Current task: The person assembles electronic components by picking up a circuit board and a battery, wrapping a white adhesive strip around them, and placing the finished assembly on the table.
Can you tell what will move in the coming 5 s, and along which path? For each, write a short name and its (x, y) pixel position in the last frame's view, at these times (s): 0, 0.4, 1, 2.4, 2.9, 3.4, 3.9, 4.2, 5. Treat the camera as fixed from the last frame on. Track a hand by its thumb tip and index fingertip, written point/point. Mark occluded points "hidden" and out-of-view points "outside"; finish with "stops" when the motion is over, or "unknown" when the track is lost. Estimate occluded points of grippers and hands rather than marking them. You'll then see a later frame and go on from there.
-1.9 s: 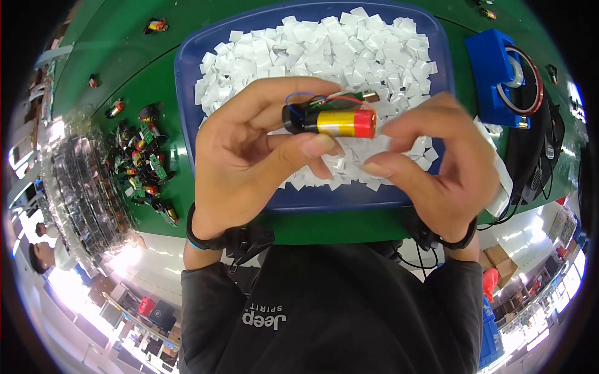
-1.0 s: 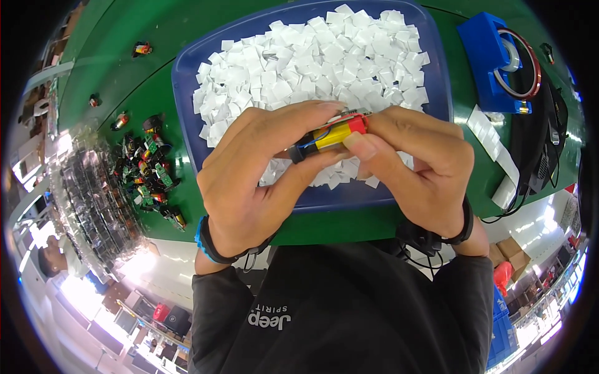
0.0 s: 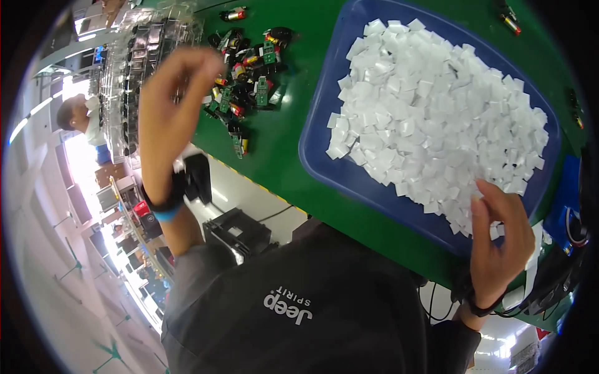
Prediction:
battery and circuit board assembly: (239, 139) (240, 146) (494, 180) (496, 167) (497, 195) (496, 201) (482, 177) (484, 163) (487, 181)
left hand: (220, 68)/(211, 69) (244, 152)/(238, 151) (469, 176)/(463, 170) (458, 175)/(468, 159) (469, 199)/(464, 171) (459, 255)/(456, 197) (462, 188)/(458, 159) (465, 179)/(455, 152) (456, 180)/(461, 168)
right hand: (477, 201)/(482, 185) (472, 204)/(477, 187) (478, 209)/(515, 178) (480, 201)/(510, 166) (487, 212)/(516, 184) (492, 203)/(528, 184) (486, 199)/(532, 176) (478, 197)/(505, 191) (487, 203)/(506, 177)

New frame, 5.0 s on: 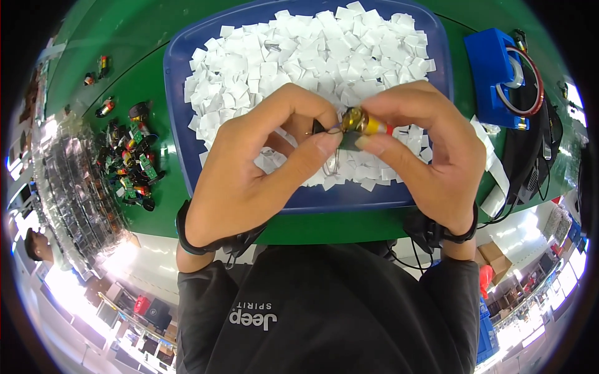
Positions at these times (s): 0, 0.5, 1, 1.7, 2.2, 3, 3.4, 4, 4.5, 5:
battery and circuit board assembly: (350, 127) (323, 141) (325, 130) (321, 107) (353, 132) (342, 144) outside (143, 9) stops
battery and circuit board assembly: hidden hidden hidden (147, 6) (147, 6) (147, 6) (147, 6) (136, 23) (339, 120) (335, 121)
left hand: (320, 146)/(320, 131) (316, 122)/(337, 118) (318, 151)/(337, 111) (333, 137)/(330, 81) (344, 160)/(329, 99) (339, 161)/(346, 116) outside (139, 31)/(130, 16) (314, 147)/(326, 125) (315, 151)/(320, 158)
right hand: (371, 147)/(371, 108) (353, 164)/(359, 148) (366, 148)/(362, 132) (385, 153)/(399, 124) (358, 165)/(365, 135) (369, 149)/(380, 153) (360, 151)/(372, 152) (350, 157)/(364, 150) (355, 153)/(356, 126) (363, 141)/(360, 121)

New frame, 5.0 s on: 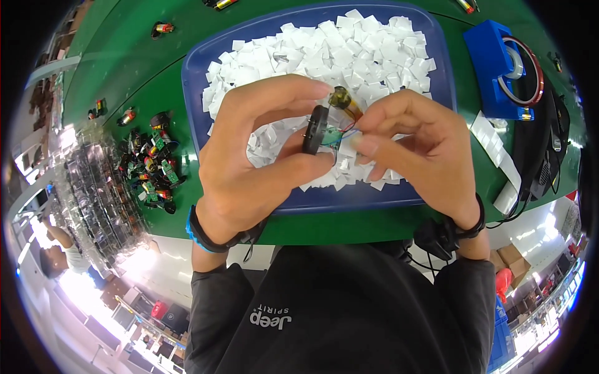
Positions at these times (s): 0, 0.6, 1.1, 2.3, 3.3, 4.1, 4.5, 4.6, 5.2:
battery and circuit board assembly: (332, 122) (335, 119) (336, 141) (348, 137) (337, 133) (325, 101) (202, 2) (206, 10) (154, 32)
battery and circuit board assembly: (222, 3) (222, 3) (222, 3) (222, 3) (222, 3) (222, 3) (222, 3) (210, 8) (123, 70)
left hand: (321, 151)/(324, 157) (319, 143)/(321, 116) (311, 134)/(316, 120) (340, 167)/(351, 123) (334, 157)/(323, 103) (340, 124)/(337, 86) (216, 0)/outside (196, 6)/outside (145, 67)/(129, 44)
right hand: (365, 140)/(361, 122) (366, 135)/(367, 125) (378, 128)/(375, 91) (374, 143)/(377, 133) (359, 160)/(369, 134) (363, 141)/(361, 120) (366, 139)/(368, 127) (365, 135)/(369, 126) (358, 152)/(354, 146)

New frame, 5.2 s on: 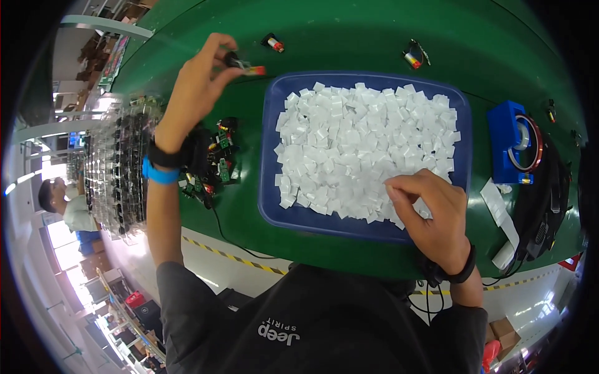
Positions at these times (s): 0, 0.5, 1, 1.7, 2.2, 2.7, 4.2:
battery and circuit board assembly: (241, 65) (388, 158) (390, 160) (395, 156) (394, 169) (394, 174) (398, 192)
left hand: (239, 70)/(233, 45) (369, 174)/(390, 160) (363, 164)/(360, 130) (378, 166)/(376, 150) (377, 173)/(386, 154) (376, 168)/(383, 163) (366, 195)/(374, 189)
right hand: (396, 191)/(395, 185) (391, 196)/(401, 162) (410, 182)/(415, 165) (412, 179)/(416, 169) (406, 181)/(412, 160) (406, 185)/(419, 170) (395, 206)/(406, 179)

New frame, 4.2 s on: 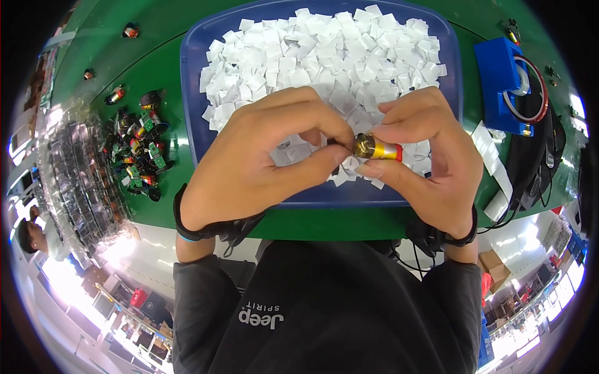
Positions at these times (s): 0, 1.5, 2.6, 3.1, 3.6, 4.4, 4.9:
battery and circuit board assembly: (371, 148) (337, 138) (425, 125) (414, 131) (435, 146) outside outside
battery and circuit board assembly: outside outside outside outside outside (167, 21) (357, 112)
left hand: (327, 160)/(336, 150) (335, 165)/(356, 123) (340, 151)/(342, 91) (345, 153)/(354, 105) (357, 143)/(366, 118) (168, 13)/(162, 9) (340, 158)/(335, 89)
right hand: (368, 169)/(382, 133) (366, 154)/(379, 133) (388, 143)/(402, 102) (384, 145)/(403, 101) (371, 159)/(390, 113) (381, 146)/(385, 114) (359, 163)/(372, 114)

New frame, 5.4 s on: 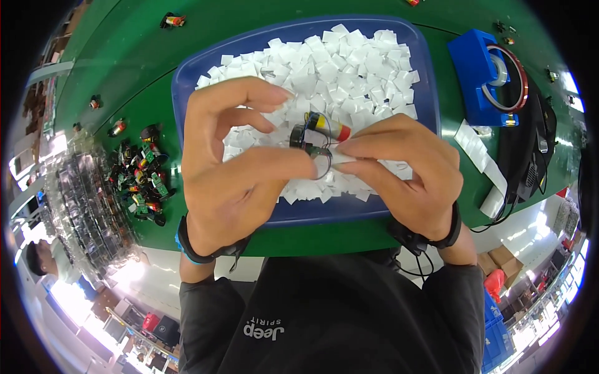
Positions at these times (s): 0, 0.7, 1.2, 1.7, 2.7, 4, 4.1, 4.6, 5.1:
battery and circuit board assembly: (319, 138) (299, 139) (315, 135) (321, 144) (289, 159) (343, 149) (344, 149) (319, 145) (213, 13)
left hand: (294, 159)/(309, 154) (280, 123)/(304, 131) (304, 164)/(307, 137) (307, 166)/(312, 146) (309, 170)/(323, 133) (314, 173)/(314, 126) (317, 173)/(319, 128) (318, 159)/(320, 121) outside
right hand: (349, 164)/(350, 148) (355, 169)/(350, 153) (359, 160)/(364, 140) (356, 159)/(353, 125) (347, 163)/(350, 156) (354, 162)/(360, 128) (357, 159)/(363, 126) (348, 170)/(351, 139) (346, 166)/(339, 139)

